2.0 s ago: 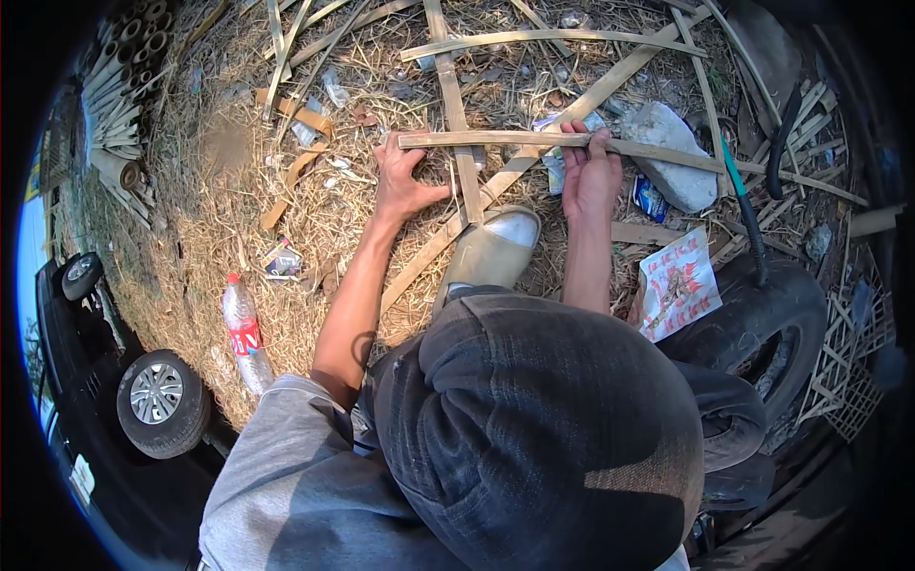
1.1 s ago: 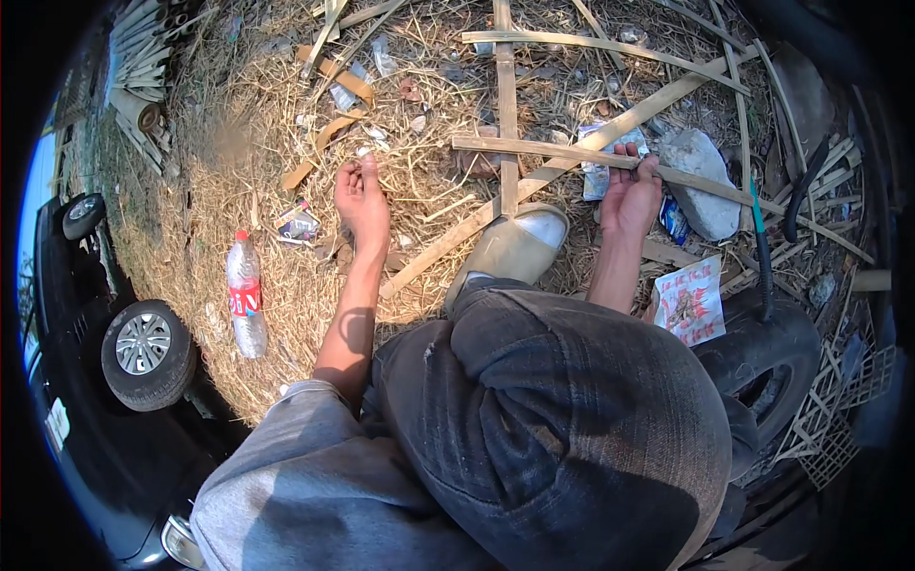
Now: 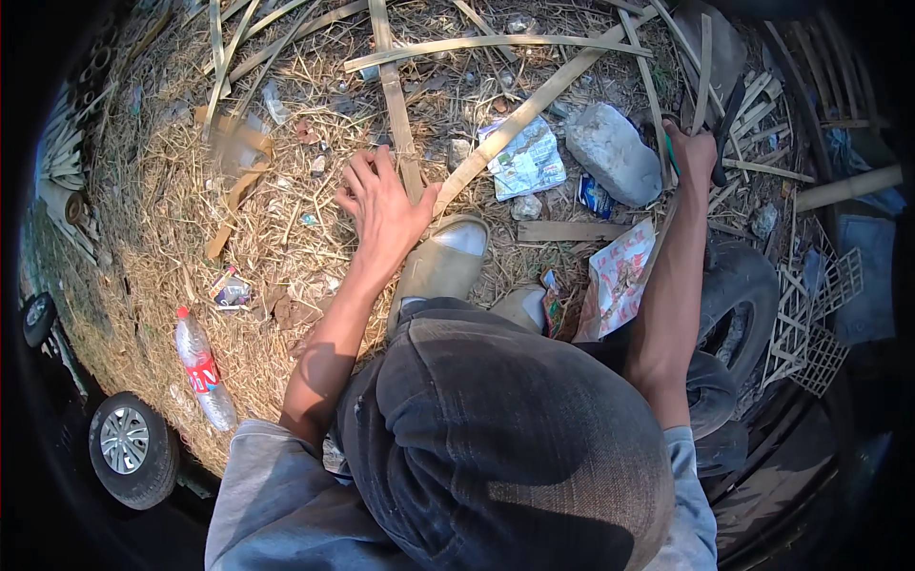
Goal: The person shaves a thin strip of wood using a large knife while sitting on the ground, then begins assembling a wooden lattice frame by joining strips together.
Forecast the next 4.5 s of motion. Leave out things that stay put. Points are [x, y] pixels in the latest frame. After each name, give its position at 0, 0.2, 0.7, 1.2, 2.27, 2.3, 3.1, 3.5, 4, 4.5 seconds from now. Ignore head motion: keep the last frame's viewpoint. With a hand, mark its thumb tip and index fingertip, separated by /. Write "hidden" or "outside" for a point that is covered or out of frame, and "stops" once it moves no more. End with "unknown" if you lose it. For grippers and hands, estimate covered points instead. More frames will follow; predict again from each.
long flat bamboo strip: [686, 164] [677, 145] [696, 180] [683, 163] [570, 87] [579, 90] [671, 132] [629, 78] [399, 25] [395, 25]
pale gray stone block: [613, 153] [613, 153] [613, 153] [613, 153] [585, 134] [595, 134] [614, 176] stops
reddish brick chunk: [390, 179] [392, 177] [395, 172] [396, 160] stops
bamboo lattice frame: [503, 40] [503, 40] [503, 40] [503, 40] [503, 40] [503, 40] [526, 40] [527, 43] [510, 35] [507, 33]
left hand: [434, 191]/[381, 155] [413, 187]/[383, 155] [411, 185]/[387, 150] [416, 173]/[389, 136] [491, 188]/[475, 188] [502, 187]/[485, 189] [581, 194]/[578, 149] [537, 159]/[515, 156] [374, 133]/[354, 144] [382, 139]/[365, 156]
right hand: [673, 124]/[688, 138] [658, 128]/[674, 142] [673, 163]/[677, 177] [665, 146]/[670, 164] [568, 140]/[601, 127] [582, 147]/[618, 124] [631, 203]/[637, 206] [629, 211]/[645, 207] [623, 217]/[634, 207] [622, 213]/[635, 208]

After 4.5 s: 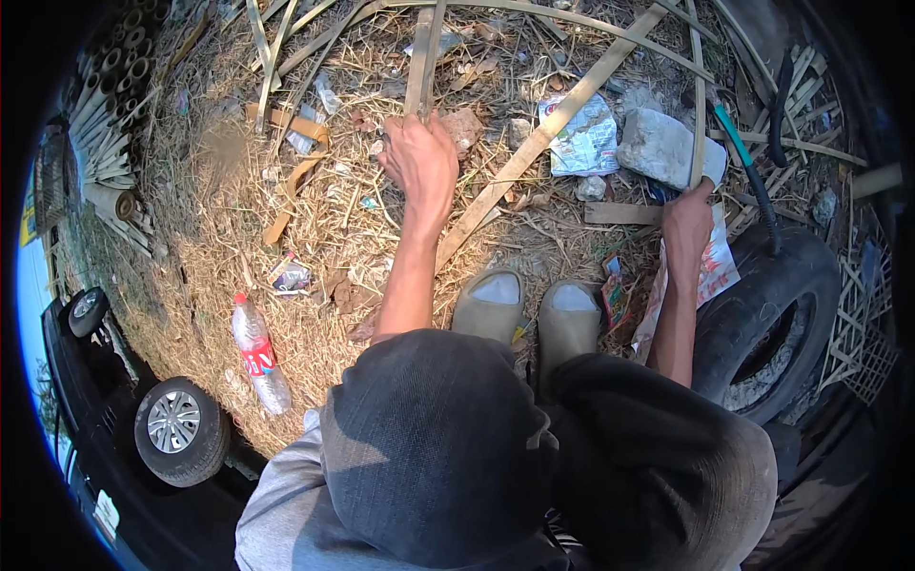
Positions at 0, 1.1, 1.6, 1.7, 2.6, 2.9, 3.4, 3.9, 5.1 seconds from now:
long flat bamboo strip: [440, 9] [621, 163] [592, 143] [571, 140] [576, 142] [566, 127] [560, 131] [559, 128] [537, 127]
bamboo lattice frame: [555, 11] [599, 27] [599, 27] [599, 27] [599, 27] [599, 27] [599, 27] [599, 27] [586, 21]
left hand: [439, 121]/[423, 138] [314, 116]/[273, 122] [637, 185]/[638, 141] [652, 170]/[648, 133] [621, 153]/[616, 162] [614, 138]/[610, 144] [596, 137]/[593, 144] [595, 137]/[589, 141] [668, 187]/[681, 164]
right hand: [687, 196]/[700, 190] [647, 163]/[625, 168] [601, 147]/[584, 145] [590, 150]/[579, 138] [697, 178]/[684, 197] [686, 177]/[670, 198] [677, 175]/[663, 200] [673, 173]/[658, 211] [681, 177]/[663, 206]

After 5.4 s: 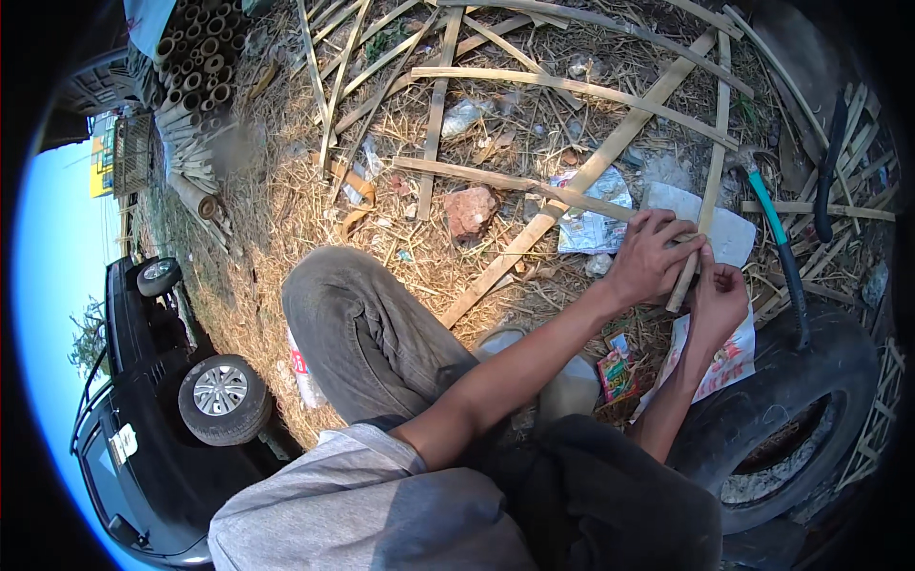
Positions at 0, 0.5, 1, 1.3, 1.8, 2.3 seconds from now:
long flat bamboo strip: [558, 196] [567, 163] [568, 169] [568, 189] stops
bamboo lattice frame: [586, 89] [602, 88] [600, 101] [593, 118] stops
left hand: [682, 256]/[702, 236] [673, 233]/[705, 219] [674, 239]/[708, 222] [672, 260]/[705, 245] stops
right hand: [707, 246]/[708, 271] [695, 242]/[709, 245] [686, 269]/[701, 259] [680, 286]/[695, 278] stops

